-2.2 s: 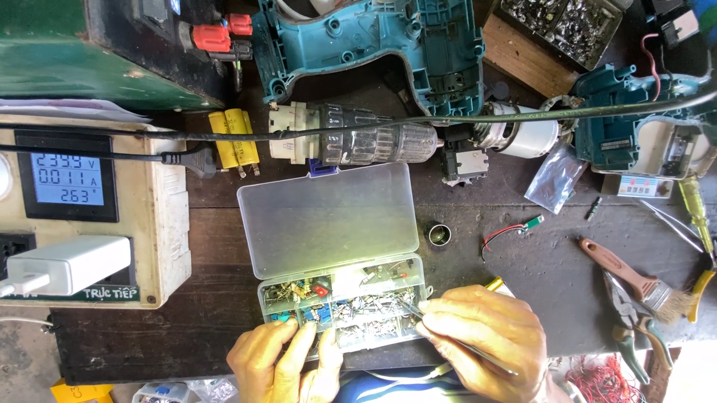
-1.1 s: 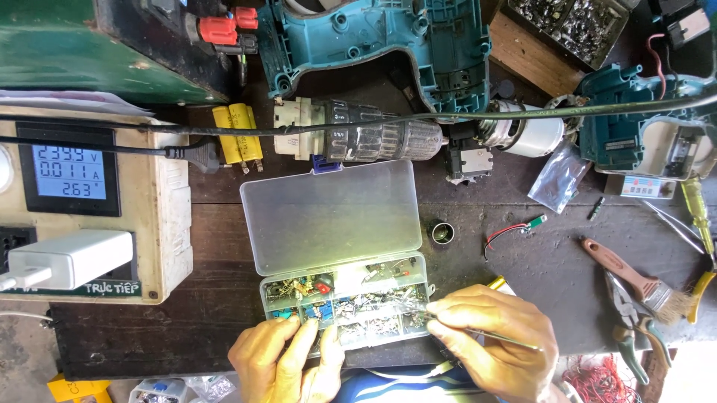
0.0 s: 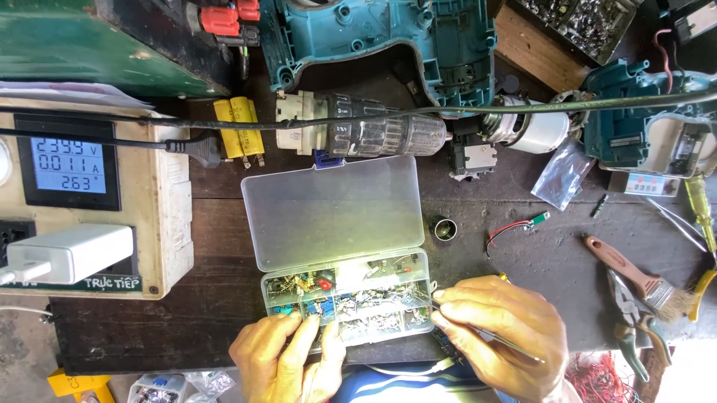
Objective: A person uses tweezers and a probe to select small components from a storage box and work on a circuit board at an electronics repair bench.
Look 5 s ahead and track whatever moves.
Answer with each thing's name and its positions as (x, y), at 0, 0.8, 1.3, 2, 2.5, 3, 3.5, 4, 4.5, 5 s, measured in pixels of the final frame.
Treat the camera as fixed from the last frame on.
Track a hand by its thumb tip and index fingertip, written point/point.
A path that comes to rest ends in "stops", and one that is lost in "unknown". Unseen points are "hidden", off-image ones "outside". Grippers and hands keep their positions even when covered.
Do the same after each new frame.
metal tweezers: (479, 329) (488, 336) (464, 329) (462, 327) (485, 320) (482, 319) (460, 330) (462, 329) (455, 327) (450, 339)
right hand: (433, 323)/(446, 310) (437, 321)/(452, 312) (429, 326)/(433, 314) (430, 321)/(431, 310) (443, 315)/(452, 305) (437, 315)/(446, 303) (426, 328)/(426, 315) (412, 325)/(425, 315) (419, 325)/(418, 310) (412, 341)/(408, 325)

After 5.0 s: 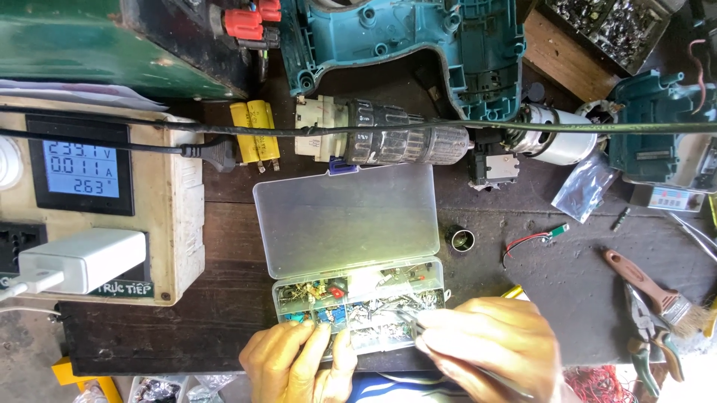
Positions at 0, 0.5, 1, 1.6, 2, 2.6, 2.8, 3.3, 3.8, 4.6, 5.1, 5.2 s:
metal tweezers: (468, 358) (463, 352) (452, 343) (452, 350) (431, 356) (464, 359) (469, 367) (462, 371) (467, 372) (473, 372) (482, 370) (482, 370)
left hand: (346, 330)/(325, 328) (343, 328)/(325, 327) (334, 332)/(324, 328) (330, 331)/(323, 328) (331, 330)/(324, 327) stops
right hand: (429, 358)/(425, 341) (422, 346)/(419, 331) (421, 336)/(416, 320) (416, 345)/(411, 327) (395, 348)/(381, 330) (415, 350)/(420, 334) (420, 362)/(431, 350) (423, 367)/(422, 354) (425, 368)/(428, 353) (422, 365)/(431, 349) (430, 362)/(440, 346) (431, 364)/(440, 349)

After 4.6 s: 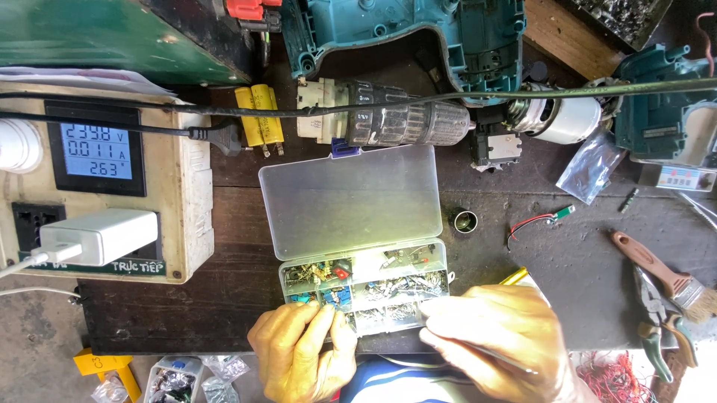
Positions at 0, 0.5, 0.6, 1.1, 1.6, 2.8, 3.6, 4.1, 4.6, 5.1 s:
metal tweezers: (473, 346) (482, 344) (482, 344) (473, 342) (474, 346) (493, 316) (528, 365) (540, 367) (558, 371) (564, 384)
tiny electronic component: hidden hidden hidden hidden hidden hidden outside outside (485, 395) (482, 382)
left hand: (338, 311)/(331, 310) (340, 310)/(330, 310) (339, 311)/(330, 309) (335, 317)/(329, 312) (332, 328)/(329, 312) (331, 329)/(328, 313) outside/(470, 387) outside/(478, 388) outside/(481, 380) (489, 386)/(478, 361)
right hand: (422, 340)/(430, 324) (431, 338)/(440, 321) (432, 339)/(440, 325) (436, 342)/(437, 327) (437, 345)/(438, 331) (451, 325)/(461, 312) (502, 377)/(505, 369) (519, 372)/(514, 371) (536, 376)/(538, 369) (536, 381)/(544, 378)

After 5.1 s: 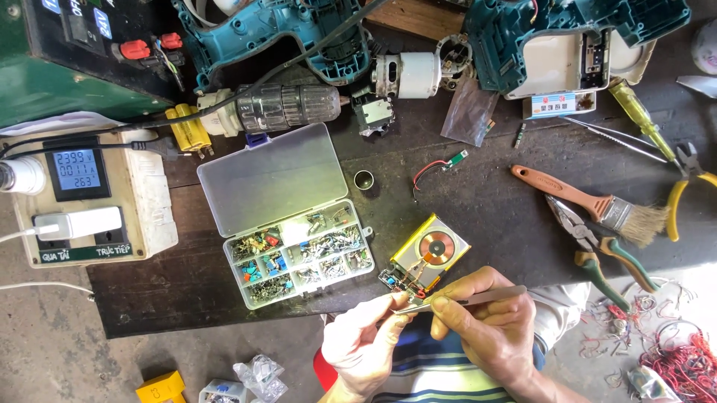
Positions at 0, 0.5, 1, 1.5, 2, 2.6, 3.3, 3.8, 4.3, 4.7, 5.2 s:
metal tweezers: (462, 301) (466, 307) (471, 322) (473, 313) (476, 319) (475, 312) (487, 279) (469, 281) (472, 282) (473, 280) (481, 300)
tiny electronic component: (393, 312) (396, 310) (402, 312) (405, 308) (405, 312) (409, 318) (419, 291) (411, 293) (413, 292) (415, 290) (416, 324)
left hand: (406, 318)/(394, 297) (405, 316)/(396, 295) (404, 318)/(400, 301) (407, 316)/(400, 310) (401, 316)/(408, 303) (402, 319)/(408, 320) (378, 308)/(367, 296) (409, 304)/(365, 284) (409, 297)/(371, 280) (412, 304)/(377, 284) (425, 326)/(426, 322)
right hand: (436, 302)/(445, 300) (441, 309)/(451, 302) (442, 321)/(452, 316) (448, 315)/(461, 309) (452, 320)/(459, 312) (454, 316)/(469, 310) (456, 290)/(469, 281) (439, 290)/(456, 285) (442, 291)/(457, 287) (447, 291)/(461, 287) (467, 315)/(478, 303)

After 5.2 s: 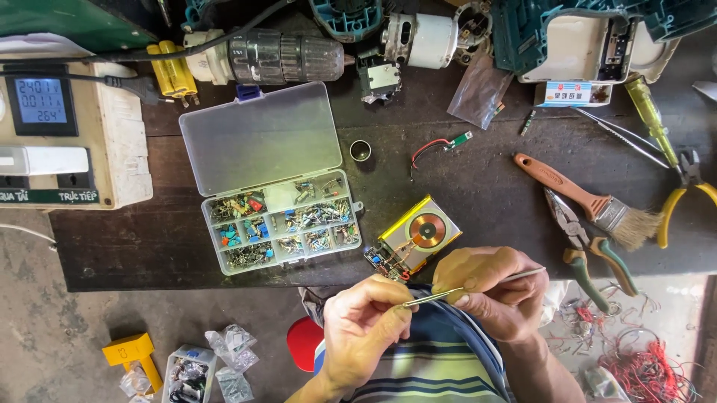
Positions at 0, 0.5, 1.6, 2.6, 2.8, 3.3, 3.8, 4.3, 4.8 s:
metal tweezers: (473, 287) (477, 295) (465, 335) (447, 317) (439, 317) (429, 323) (425, 325) (423, 327) (431, 319)
tiny electronic component: (401, 306) (403, 299) (395, 290) hidden hidden hidden hidden hidden hidden
left hand: (409, 310)/(411, 305) (397, 299)/(401, 306) (392, 290)/(394, 298) (398, 291)/(361, 265) (392, 284)/(358, 263) (392, 282)/(362, 263) (391, 279)/(369, 265) stops
right hand: (456, 301)/(470, 290) (449, 304)/(465, 299) (428, 323)/(446, 323) (443, 332)/(433, 313) (436, 340)/(423, 313) (417, 331)/(417, 317) (405, 331)/(412, 323) (402, 333)/(409, 324) (416, 326)/(417, 316)

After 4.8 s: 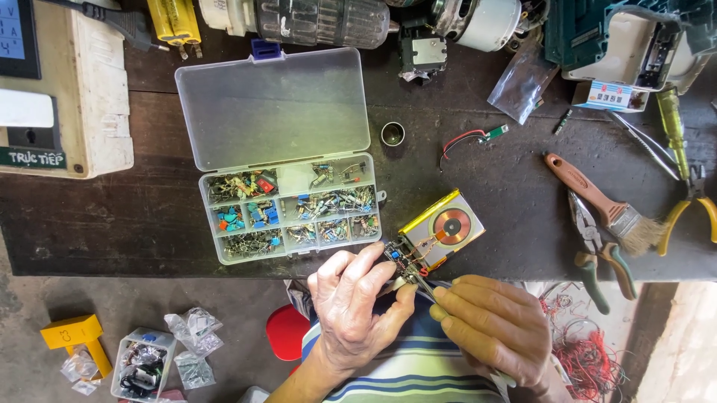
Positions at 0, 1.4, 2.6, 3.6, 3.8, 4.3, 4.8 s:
metal tweezers: (460, 326) (487, 271) (487, 292) (483, 300) (483, 301) (481, 303) (470, 299)
right hand: (443, 332)/(445, 322) (456, 275)/(474, 272) (463, 294)/(468, 288) (456, 301)/(464, 295) (456, 302)/(462, 294) (456, 310)/(460, 296) (454, 304)/(449, 301)

